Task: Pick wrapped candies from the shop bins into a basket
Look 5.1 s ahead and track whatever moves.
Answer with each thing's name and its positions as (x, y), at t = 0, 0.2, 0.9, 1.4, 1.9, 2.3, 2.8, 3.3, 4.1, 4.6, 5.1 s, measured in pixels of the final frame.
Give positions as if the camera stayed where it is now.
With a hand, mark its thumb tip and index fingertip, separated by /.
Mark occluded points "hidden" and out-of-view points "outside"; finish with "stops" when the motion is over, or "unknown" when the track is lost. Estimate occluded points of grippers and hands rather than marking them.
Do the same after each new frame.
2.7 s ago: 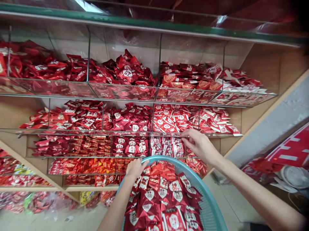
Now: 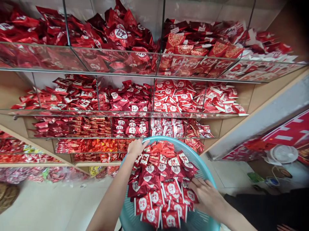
teal plastic basket: (169, 191) (170, 187) (167, 172) (168, 173) (170, 189) (170, 192) (169, 181) (167, 173) (167, 172) (168, 173) (171, 183)
red candy packet with white edges: hidden hidden (165, 99) (163, 99) (175, 130) (187, 202) (189, 195) hidden hidden hidden hidden
red candy packet with white edges: hidden hidden hidden hidden hidden hidden hidden hidden (172, 107) (175, 105) (177, 142)
right hand: (197, 201)/(188, 190) (196, 192)/(188, 182) (160, 104)/(162, 100) (158, 103)/(160, 98) (184, 133)/(182, 122) (192, 195)/(187, 195) (199, 200)/(193, 198) (186, 121)/(182, 120) (172, 110)/(167, 105) (171, 107)/(175, 107) (179, 140)/(176, 140)

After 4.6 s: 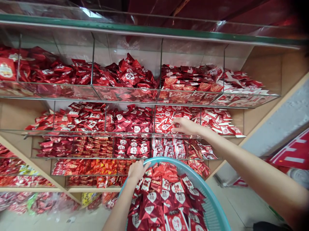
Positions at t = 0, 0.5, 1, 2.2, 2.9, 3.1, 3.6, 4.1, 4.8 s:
teal plastic basket: (173, 203) (177, 217) (177, 226) (173, 204) (172, 201) (172, 203) (175, 221) (175, 224) (175, 221)
red candy packet with white edges: (175, 127) (179, 166) (172, 224) hidden hidden hidden hidden hidden hidden
red candy packet with white edges: hidden hidden hidden (164, 128) (164, 128) (165, 128) (182, 154) (203, 219) (198, 227)
right hand: (172, 129)/(175, 129) (180, 163)/(178, 164) (173, 218)/(176, 223) (173, 139)/(171, 134) (163, 129)/(164, 123) (162, 129)/(165, 127) (183, 155)/(183, 155) (201, 216)/(207, 216) (201, 220)/(201, 218)

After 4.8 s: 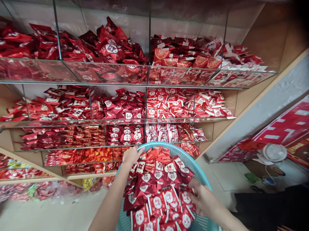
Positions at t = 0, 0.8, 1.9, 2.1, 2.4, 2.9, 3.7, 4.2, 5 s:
teal plastic basket: (167, 195) (165, 181) (165, 185) (167, 193) (166, 199) (167, 196) (164, 181) (165, 182) (168, 198)
red candy packet with white edges: hidden hidden (180, 104) (178, 122) (179, 185) hidden hidden hidden hidden
red candy packet with white edges: hidden hidden hidden hidden hidden hidden hidden (176, 110) (178, 199)
right hand: (189, 192)/(189, 191) (183, 113)/(182, 108) (176, 109)/(174, 98) (179, 127)/(176, 110) (182, 190)/(172, 169) (194, 226)/(178, 199) (169, 108)/(177, 101) (173, 111)/(177, 102) (186, 211)/(169, 184)

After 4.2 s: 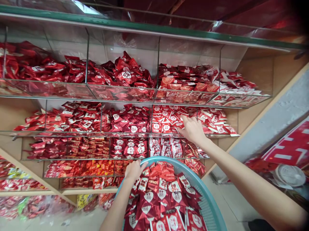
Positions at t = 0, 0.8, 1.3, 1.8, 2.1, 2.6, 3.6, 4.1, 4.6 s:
teal plastic basket: (170, 203) (173, 224) (173, 225) (171, 211) (171, 208) (170, 202) (175, 230) outside (174, 219)
red candy packet with white edges: (181, 126) (185, 225) outside hidden hidden hidden hidden hidden hidden
red candy packet with white edges: hidden hidden hidden hidden hidden (167, 127) (172, 125) outside outside
right hand: (178, 126)/(181, 118) outside/(175, 206) outside outside (163, 156)/(157, 149) (162, 128)/(168, 120) (169, 127)/(174, 115) outside (155, 221)/(147, 203)

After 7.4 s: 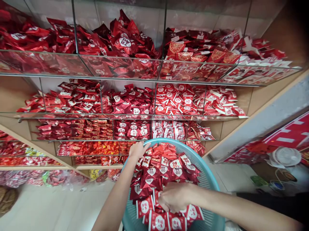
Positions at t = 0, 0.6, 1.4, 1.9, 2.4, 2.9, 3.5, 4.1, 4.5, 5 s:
teal plastic basket: (173, 192) (173, 186) (173, 181) (173, 182) (172, 189) (172, 191) (172, 192) (171, 183) (170, 180) (170, 178)
red candy packet with white edges: hidden hidden (161, 108) (166, 105) (177, 163) (194, 186) (188, 193) (188, 196) hidden hidden
right hand: (176, 211)/(170, 214) (163, 163)/(159, 165) (160, 114)/(158, 105) (163, 112)/(161, 102) (182, 161)/(178, 157) (193, 181)/(190, 178) (183, 188)/(186, 189) (196, 158)/(199, 159) (194, 107)/(183, 101) (192, 110)/(178, 104)

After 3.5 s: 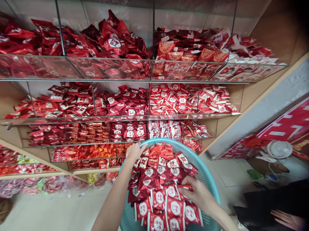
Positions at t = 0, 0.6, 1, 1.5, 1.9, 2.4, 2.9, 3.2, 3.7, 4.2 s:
teal plastic basket: (170, 192) (169, 183) (168, 180) (168, 178) (169, 178) (168, 178) (169, 180) (171, 188) (171, 194) (170, 195)
red candy packet with white edges: hidden hidden hidden hidden hidden (176, 105) (175, 104) (178, 97) (183, 123) (198, 193)
right hand: (181, 187)/(184, 188) (192, 157)/(195, 158) (188, 106)/(177, 101) (187, 109)/(172, 104) (180, 109)/(172, 104) (178, 112)/(172, 105) (177, 112)/(171, 103) (175, 103)/(174, 94) (182, 132)/(177, 118) (199, 199)/(185, 184)

